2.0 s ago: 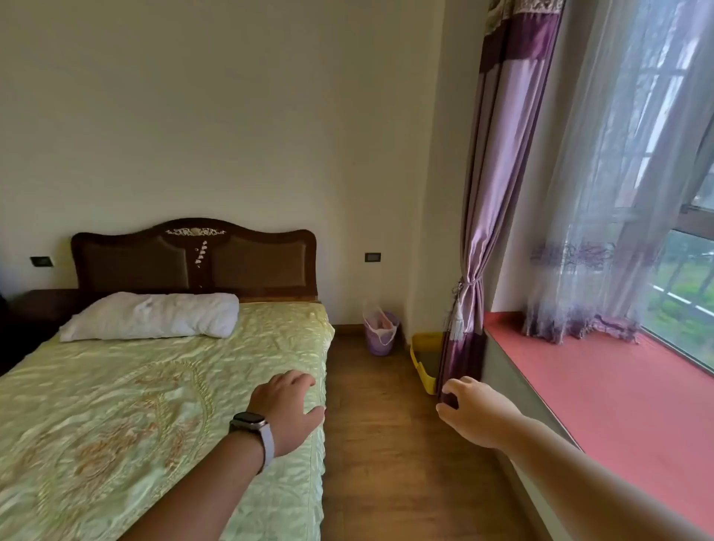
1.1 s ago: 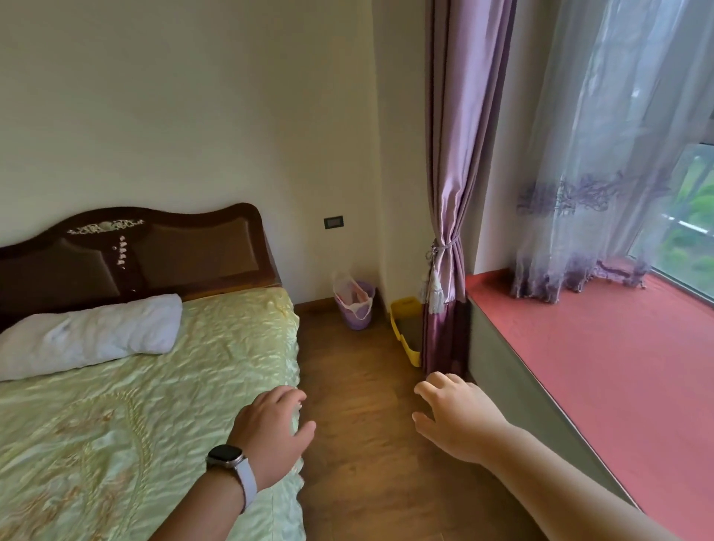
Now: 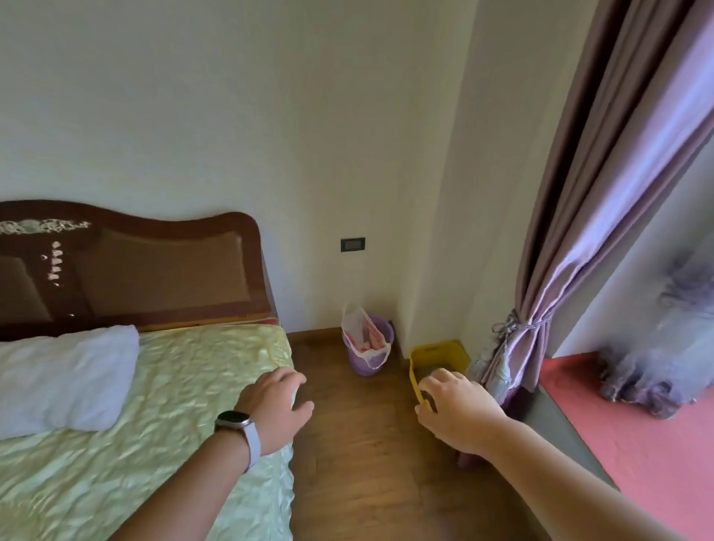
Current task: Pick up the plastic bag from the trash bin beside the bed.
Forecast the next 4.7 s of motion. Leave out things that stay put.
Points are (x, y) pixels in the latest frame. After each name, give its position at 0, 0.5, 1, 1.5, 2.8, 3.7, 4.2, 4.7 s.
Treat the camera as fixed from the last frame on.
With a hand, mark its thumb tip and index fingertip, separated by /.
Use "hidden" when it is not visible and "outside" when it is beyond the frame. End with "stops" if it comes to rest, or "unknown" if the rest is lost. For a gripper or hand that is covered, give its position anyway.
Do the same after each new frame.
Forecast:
white plastic bag with red print: (364, 336) (364, 336) (364, 336) (364, 336) (364, 336) (366, 335) (370, 321) (369, 296)
left hand: (312, 397)/(307, 375) (308, 321)/(306, 311) (325, 261)/(323, 258) (329, 252)/(330, 252) (352, 305)/(346, 310) (359, 308)/(358, 310) (362, 297)/(361, 298) (362, 276)/(361, 276)
right hand: (412, 404)/(416, 382) (374, 326)/(377, 317) (368, 270)/(370, 259) (363, 256)/(368, 261) (385, 321)/(392, 326) (382, 348)/(381, 350) (382, 323)/(381, 327) (382, 291)/(380, 290)

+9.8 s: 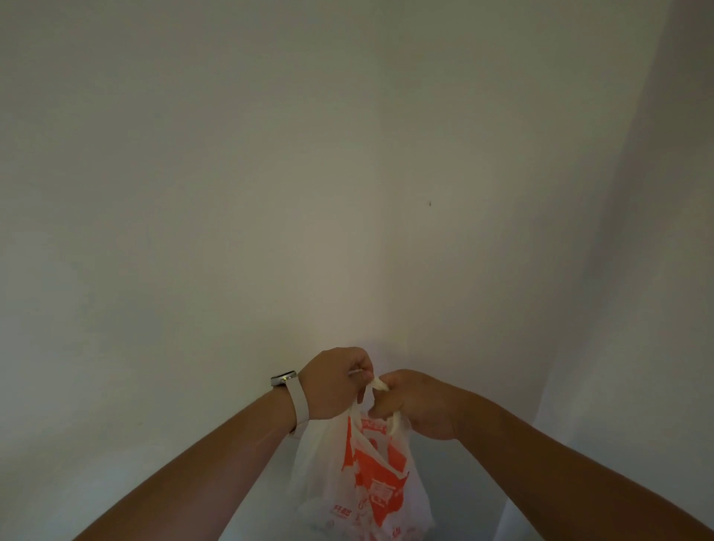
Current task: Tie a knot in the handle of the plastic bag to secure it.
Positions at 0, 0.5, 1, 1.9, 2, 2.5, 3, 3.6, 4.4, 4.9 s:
white plastic bag with red print: (363, 474) (369, 470) (362, 469) (366, 478) (368, 474) (365, 489) (366, 536) outside outside outside
left hand: (366, 371)/(368, 381) (368, 376)/(369, 386) (355, 366)/(361, 372) (338, 374)/(343, 389) (331, 366)/(338, 383) (295, 407)/(287, 415) (332, 394)/(326, 405) (386, 410)/(382, 423) (474, 396)/(470, 425) (656, 457)/(638, 478)
right hand: (373, 422)/(372, 417) (395, 392)/(394, 395) (406, 367)/(398, 377) (397, 361)/(404, 368) (407, 356)/(417, 364) (461, 389)/(474, 402) (412, 407)/(414, 413) (382, 406)/(378, 415) (443, 502)/(441, 447) outside/(561, 502)

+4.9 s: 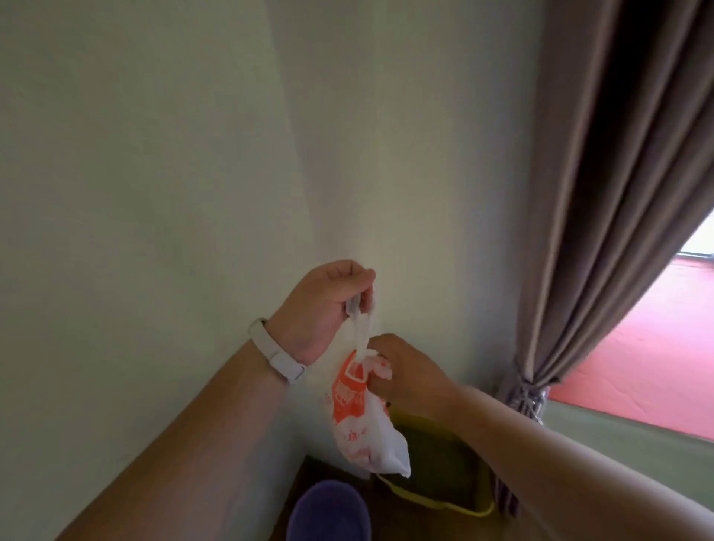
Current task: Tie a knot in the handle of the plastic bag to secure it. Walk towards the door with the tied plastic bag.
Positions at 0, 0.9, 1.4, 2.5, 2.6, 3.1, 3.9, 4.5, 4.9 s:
white plastic bag with red print: (365, 413) outside hidden hidden hidden hidden hidden hidden hidden
left hand: (373, 279)/(368, 299) outside unknown
right hand: (357, 376)/(357, 348) outside outside unknown

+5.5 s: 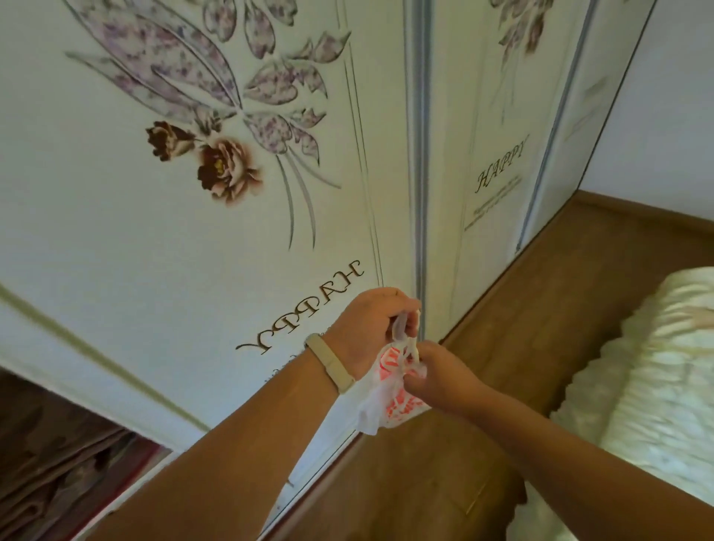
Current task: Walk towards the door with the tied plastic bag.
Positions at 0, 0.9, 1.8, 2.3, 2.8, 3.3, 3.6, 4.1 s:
white plastic bag with red print: (390, 393) (457, 273) (635, 257) (649, 223) (656, 161) (708, 137) outside outside
left hand: (418, 303)/(416, 321) (509, 219)/(505, 222) (690, 178)/(692, 191) outside outside outside outside outside
right hand: (393, 378)/(389, 367) (482, 268)/(482, 266) (633, 240)/(633, 240) (661, 218)/(662, 220) (670, 158)/(672, 162) (706, 139)/(711, 140) outside outside

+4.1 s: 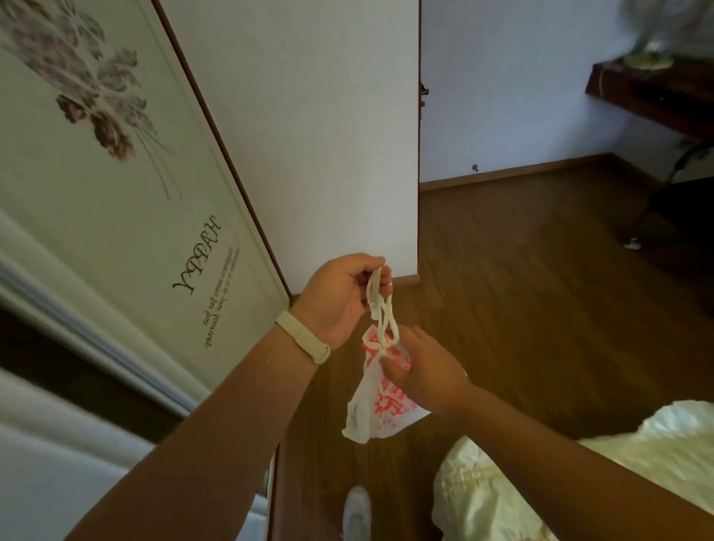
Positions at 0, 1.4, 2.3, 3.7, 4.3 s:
white plastic bag with red print: (382, 394) (447, 203) (506, 150) (491, 119) (463, 174)
left hand: (376, 259)/(390, 273) (460, 145)/(466, 153) (521, 106)/(525, 106) (492, 97)/(492, 94) (460, 158)/(460, 158)
right hand: (377, 356)/(380, 338) (452, 207)/(454, 202) (511, 153)/(511, 154) (487, 133)/(480, 135) (461, 185)/(456, 188)

